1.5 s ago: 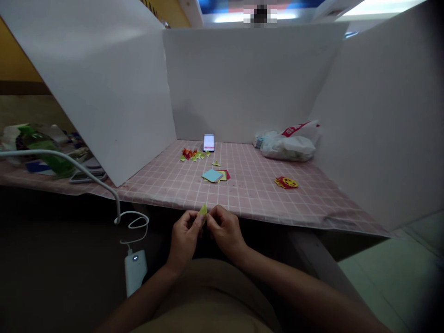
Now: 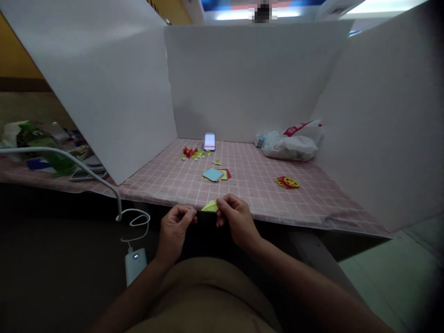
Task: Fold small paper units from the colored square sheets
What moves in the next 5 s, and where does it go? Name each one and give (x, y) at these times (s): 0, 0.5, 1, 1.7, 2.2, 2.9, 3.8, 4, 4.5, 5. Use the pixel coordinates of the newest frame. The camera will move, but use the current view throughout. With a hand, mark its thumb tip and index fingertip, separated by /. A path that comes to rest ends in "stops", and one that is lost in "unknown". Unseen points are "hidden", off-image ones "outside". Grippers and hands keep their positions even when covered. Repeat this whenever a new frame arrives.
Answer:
yellow-green folded paper: (210, 206) (206, 211) (206, 212) (206, 213) (207, 213) (206, 215) (204, 212) (204, 212) (205, 213) (202, 217)
left hand: (195, 210)/(194, 216) (202, 214)/(201, 217) (201, 217)/(201, 215) (203, 218)/(201, 215) (204, 218)/(202, 217) (203, 216)/(202, 220) (202, 215)/(198, 207) (202, 215)/(202, 211) (204, 216)/(202, 214) (201, 217)/(197, 211)
right hand: (216, 199)/(221, 209) (211, 205)/(215, 214) (211, 206)/(215, 214) (210, 205)/(214, 214) (210, 207)/(213, 216) (208, 208)/(212, 217) (203, 215)/(204, 222) stops

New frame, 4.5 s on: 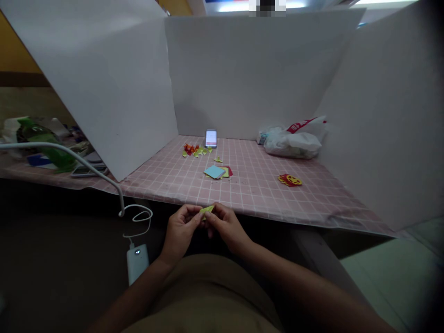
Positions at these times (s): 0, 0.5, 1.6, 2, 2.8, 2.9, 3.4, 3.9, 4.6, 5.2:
yellow-green folded paper: (207, 210) (204, 215) (202, 216) (213, 213) (219, 221) (219, 222) (218, 221) (218, 223) (217, 222) (218, 227)
left hand: (206, 213)/(204, 211) (203, 214)/(198, 209) (198, 213)/(195, 215) (200, 205)/(204, 207) (218, 216)/(216, 221) (216, 215)/(215, 216) (213, 215)/(212, 221) (214, 218)/(212, 218) (215, 220)/(211, 228) (219, 225)/(213, 233)
right hand: (204, 212)/(205, 218) (205, 211)/(207, 219) (205, 212)/(207, 221) (218, 211)/(221, 220) (221, 217)/(222, 226) (221, 218)/(222, 227) (222, 221)/(222, 230) (221, 220)/(223, 228) (220, 219)/(221, 225) (221, 221)/(226, 227)

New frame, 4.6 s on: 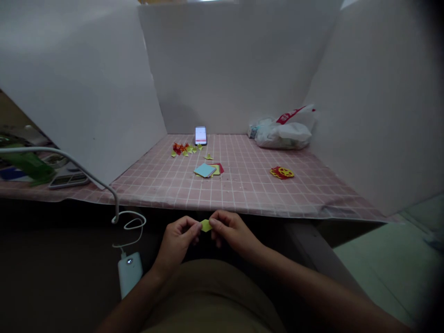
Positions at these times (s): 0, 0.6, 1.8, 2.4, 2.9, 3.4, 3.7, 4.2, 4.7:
yellow-green folded paper: (206, 226) (207, 231) (211, 226) (202, 215) (197, 198) (199, 193) (199, 195) (204, 200) (201, 202)
left hand: (203, 224)/(200, 233) (208, 229)/(202, 237) (210, 227)/(206, 238) (204, 214)/(203, 224) (202, 199)/(203, 208) (202, 199)/(204, 208) (199, 199)/(202, 209) (202, 205)/(205, 216) (198, 206)/(202, 219)
right hand: (208, 222)/(210, 229) (210, 224)/(215, 230) (212, 216)/(216, 228) (200, 206)/(206, 216) (196, 191)/(203, 200) (199, 186)/(205, 197) (200, 186)/(205, 196) (206, 187)/(207, 199) (200, 195)/(206, 205)

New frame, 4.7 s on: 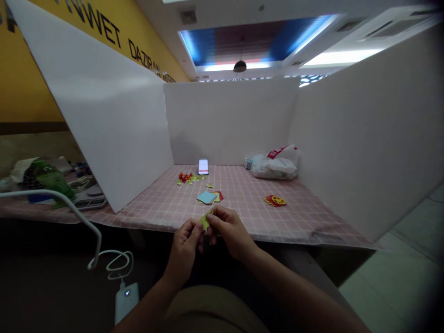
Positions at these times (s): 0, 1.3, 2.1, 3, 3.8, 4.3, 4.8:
yellow-green folded paper: (205, 221) (204, 214) (202, 197) (205, 194) (208, 192) (207, 191) (202, 193)
white power bank: (127, 302) (127, 302) hidden (129, 316) (128, 327) hidden hidden
left hand: (203, 224)/(206, 236) (204, 211)/(205, 217) (204, 195)/(201, 197) (140, 293)/(144, 289) unknown
right hand: (205, 214)/(209, 224) (205, 213)/(207, 217) (204, 194)/(206, 196) (206, 194)/(209, 196) (207, 194)/(209, 195) (207, 193)/(208, 195) (203, 194)/(205, 197)

